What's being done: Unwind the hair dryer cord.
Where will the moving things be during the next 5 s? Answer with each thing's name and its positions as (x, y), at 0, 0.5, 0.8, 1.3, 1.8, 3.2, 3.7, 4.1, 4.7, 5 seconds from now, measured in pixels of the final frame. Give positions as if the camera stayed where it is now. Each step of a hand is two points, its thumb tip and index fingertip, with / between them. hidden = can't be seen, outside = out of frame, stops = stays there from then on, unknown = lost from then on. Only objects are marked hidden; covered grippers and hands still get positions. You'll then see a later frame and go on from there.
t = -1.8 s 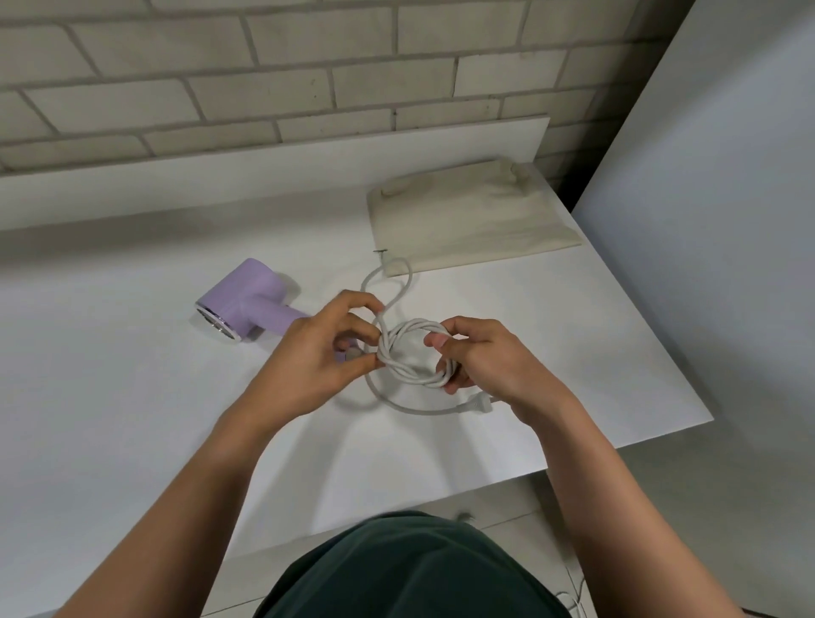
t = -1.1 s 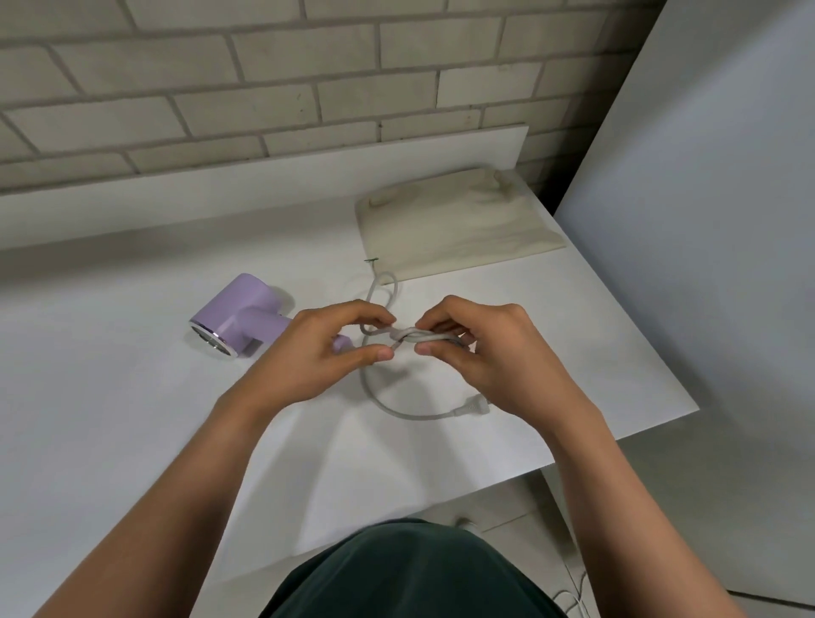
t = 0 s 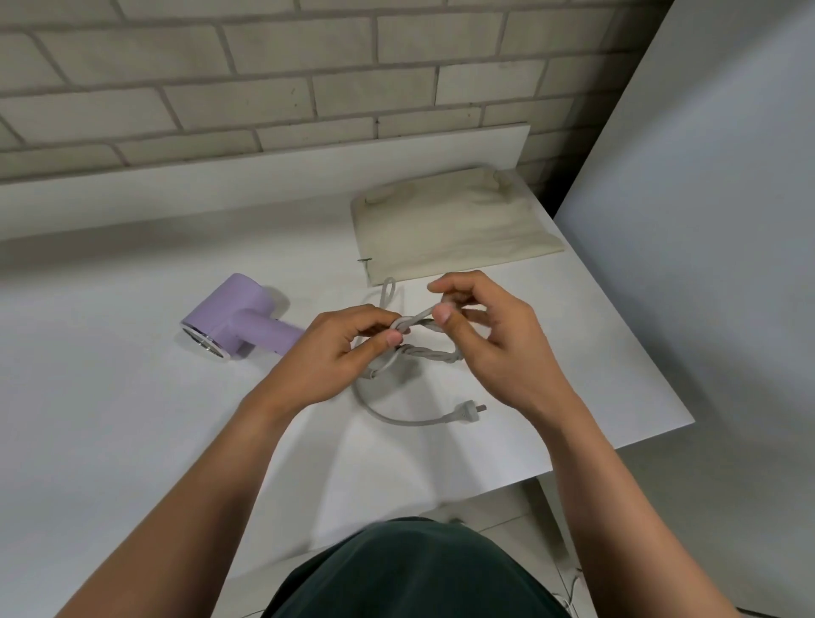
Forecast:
white hair dryer power cord: (414, 339) (419, 347) (425, 346) (418, 349) (431, 349) (419, 340) (420, 334) (417, 346) (404, 346) (404, 354)
left hand: (397, 333)/(409, 329) (398, 352)/(413, 343) (408, 346)/(416, 344) (407, 339)/(409, 337) (408, 346)/(408, 348) (399, 332)/(398, 340) (400, 327)/(388, 343) (399, 340)/(385, 354) (394, 335)/(375, 357) (385, 351)/(381, 356)
right hand: (439, 310)/(433, 292) (431, 304)/(425, 302) (461, 279)/(456, 279) (428, 329)/(431, 328) (528, 237)/(526, 241) (443, 277)/(445, 272) (471, 293)/(444, 245) (433, 270)/(433, 265) (415, 320)/(406, 302) (492, 259)/(488, 249)

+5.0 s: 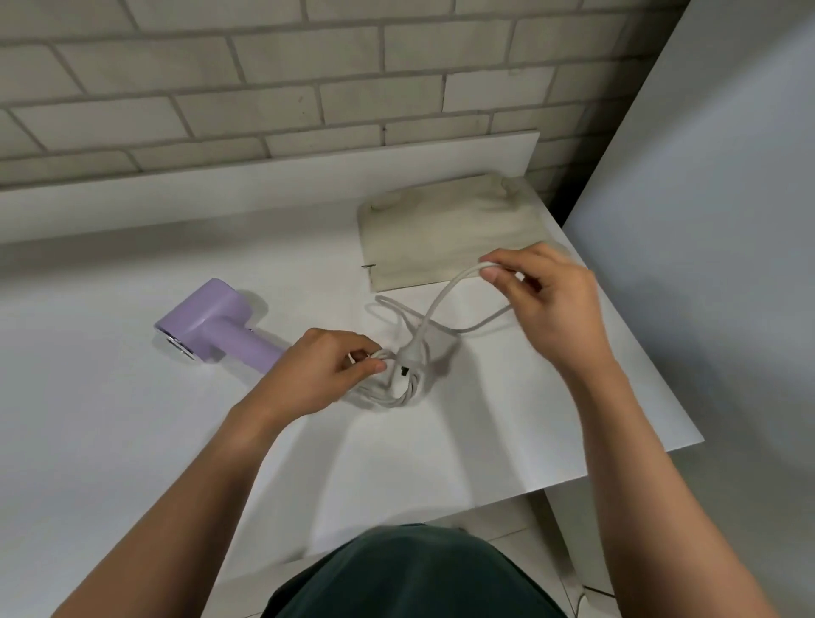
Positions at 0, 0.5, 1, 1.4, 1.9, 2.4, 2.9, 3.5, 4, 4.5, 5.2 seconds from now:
white hair dryer power cord: (400, 363) (398, 356) (393, 354) (398, 350) (395, 374) (391, 372) (395, 360) (396, 349) (402, 351) (399, 339) (421, 329)
left hand: (382, 359)/(379, 364) (370, 344)/(386, 338) (381, 346)/(382, 331) (381, 332)/(383, 334) (401, 346)/(405, 328) (393, 347)/(397, 340) (377, 342)/(387, 325) (408, 369)/(403, 331) (414, 332)/(411, 343) (372, 305)/(387, 283) (418, 334)/(424, 314)
right hand: (490, 269)/(487, 259) (514, 312)/(506, 306) (506, 363)/(491, 358) (396, 355)/(422, 346) (414, 346)/(412, 324) (412, 363)/(401, 334) (440, 327)/(429, 313) (437, 306)/(431, 313) (461, 296)/(455, 308) (472, 290)/(472, 308) (481, 277)/(483, 299)

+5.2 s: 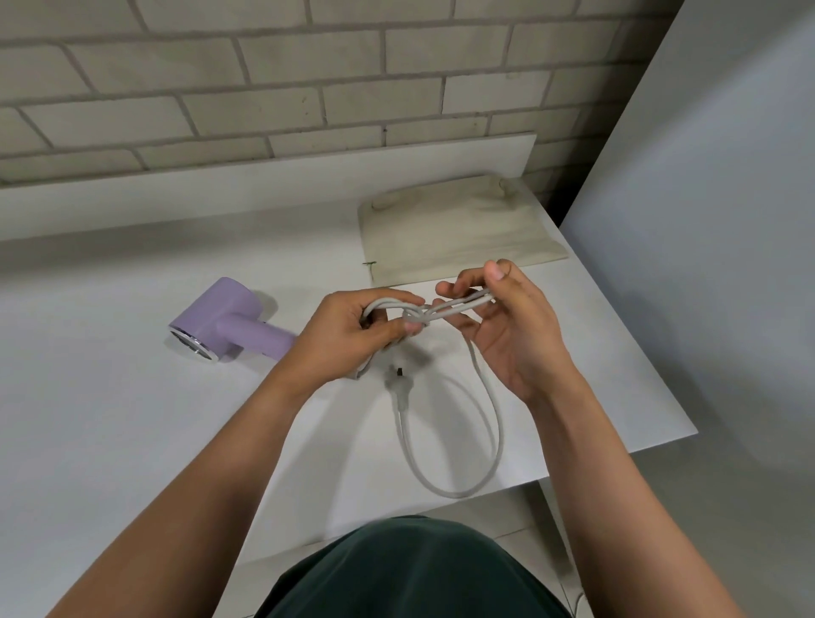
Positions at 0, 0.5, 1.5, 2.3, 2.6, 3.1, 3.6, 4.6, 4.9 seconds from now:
white hair dryer power cord: (423, 319) (407, 326) (426, 327) (418, 323) (410, 318) (421, 306) (399, 322) (410, 323) (414, 327)
left hand: (419, 324)/(425, 304) (414, 320)/(407, 317) (414, 318)/(415, 333) (402, 310)/(405, 323) (401, 314)/(408, 323) (395, 307)/(399, 321) (394, 315)/(402, 321) (379, 354)/(388, 337) (365, 360)/(384, 345)
right hand: (481, 268)/(483, 289) (409, 318)/(403, 303) (456, 314)/(406, 277) (517, 317)/(510, 310) (456, 304)/(428, 230) (511, 205)/(500, 207) (420, 318)/(369, 286) (517, 278)/(503, 274) (473, 314)/(462, 321)

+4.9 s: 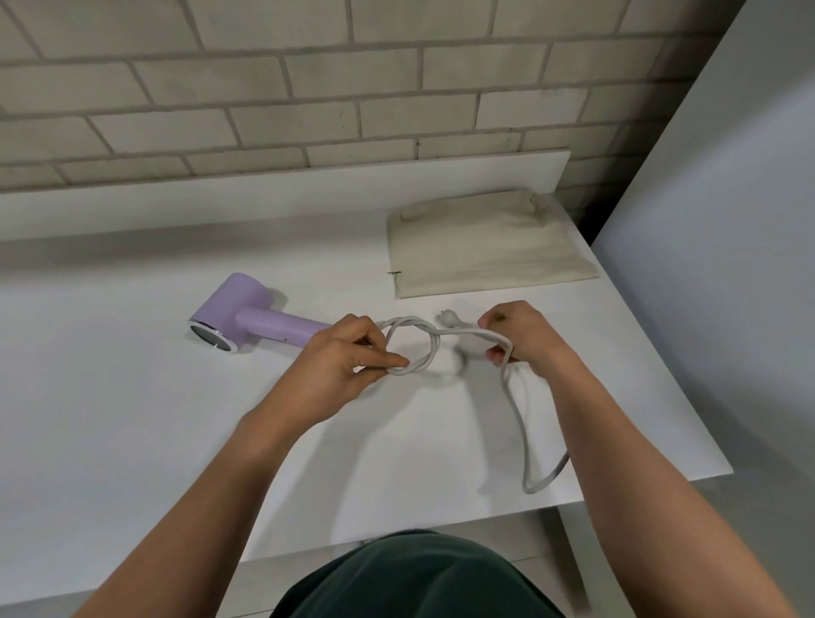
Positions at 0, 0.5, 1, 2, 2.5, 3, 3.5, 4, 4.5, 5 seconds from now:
white hair dryer power cord: (434, 339) (428, 342) (412, 345) (405, 346) (398, 346) (398, 353) (421, 353) (432, 344) (434, 336) (431, 349)
left hand: (384, 369)/(404, 356) (406, 382)/(417, 354) (391, 320)/(404, 318) (401, 307)/(411, 319) (382, 285)/(384, 306) (401, 321)/(408, 322) (417, 327)/(439, 313) (386, 280)/(407, 250) (380, 244)/(380, 248) (414, 277)/(415, 260)
right hand: (495, 329)/(484, 336) (451, 328)/(447, 337) (437, 326)/(431, 321) (425, 335)/(440, 338) (407, 357)/(423, 347) (409, 354)/(427, 341) (432, 339)/(439, 329) (434, 329)/(438, 320) (436, 317)/(438, 302) (429, 337)/(428, 318)

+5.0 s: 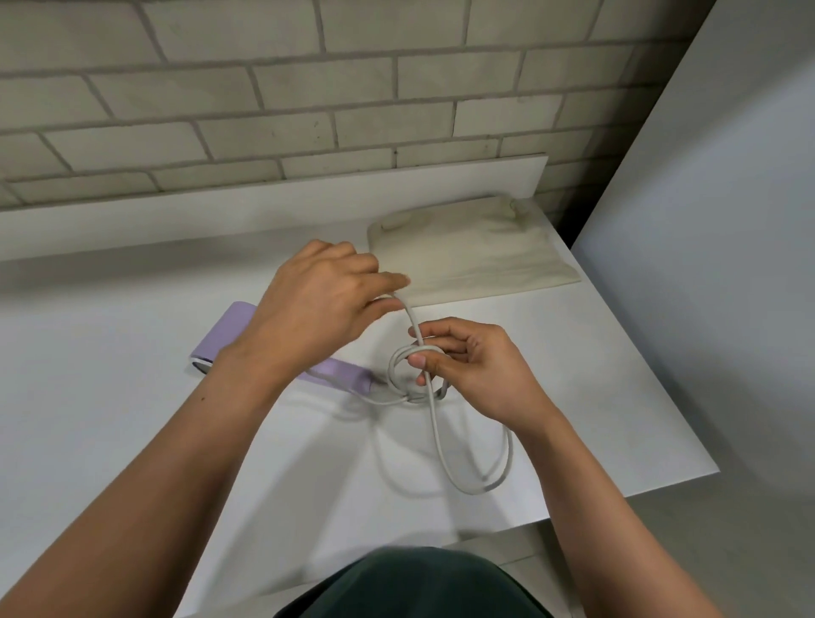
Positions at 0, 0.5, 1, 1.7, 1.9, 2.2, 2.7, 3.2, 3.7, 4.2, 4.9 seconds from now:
white hair dryer power cord: (419, 370) (407, 355) (401, 396) (417, 360) (413, 355) (409, 361) (414, 355) (415, 351) (411, 361) (404, 389) (409, 374)
left hand: (399, 298)/(398, 279) (343, 208)/(339, 217) (280, 222)/(272, 177) (372, 264)/(376, 267) (338, 244)/(343, 237) (406, 324)/(413, 305) (363, 270)/(361, 247) (366, 265)/(368, 257) (404, 327)/(398, 323) (377, 257)/(383, 251) (362, 355)/(332, 388)
right hand: (417, 357)/(414, 337) (414, 346)/(415, 311) (402, 379)/(387, 379) (420, 348)/(405, 332) (419, 337)/(405, 327) (419, 337)/(402, 327) (424, 335)/(414, 334) (437, 331)/(424, 327) (436, 337)/(421, 336) (433, 369)/(419, 367) (448, 339)/(434, 346)

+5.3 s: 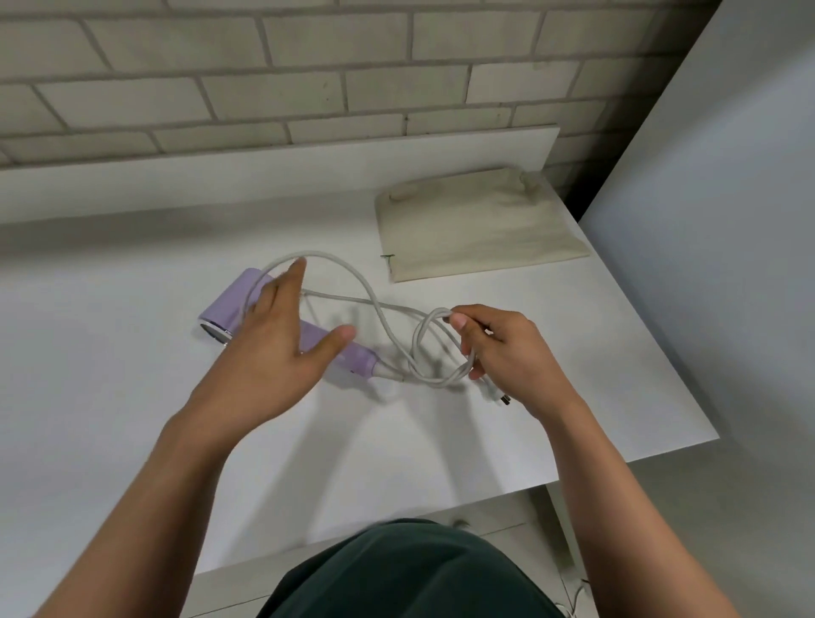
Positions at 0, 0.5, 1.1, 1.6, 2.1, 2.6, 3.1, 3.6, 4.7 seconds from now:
white hair dryer power cord: (420, 344) (423, 348) (427, 343) (412, 335) (423, 320) (436, 336) (441, 337) (447, 339) (430, 329)
left hand: (349, 326)/(300, 257) (388, 280)/(394, 278) (409, 362)/(422, 350) (411, 339)/(421, 322) (420, 338)/(427, 303) (416, 327)/(422, 325) (415, 333)/(426, 325) (424, 329)/(434, 327) (411, 318)/(420, 313)
right hand: (459, 315)/(444, 323) (460, 327)/(446, 342) (462, 332)/(464, 341) (436, 352)/(434, 349) (444, 328)/(446, 326) (454, 330)/(454, 329) (459, 300)/(453, 302) (481, 319)/(448, 293) (449, 336)/(457, 335)

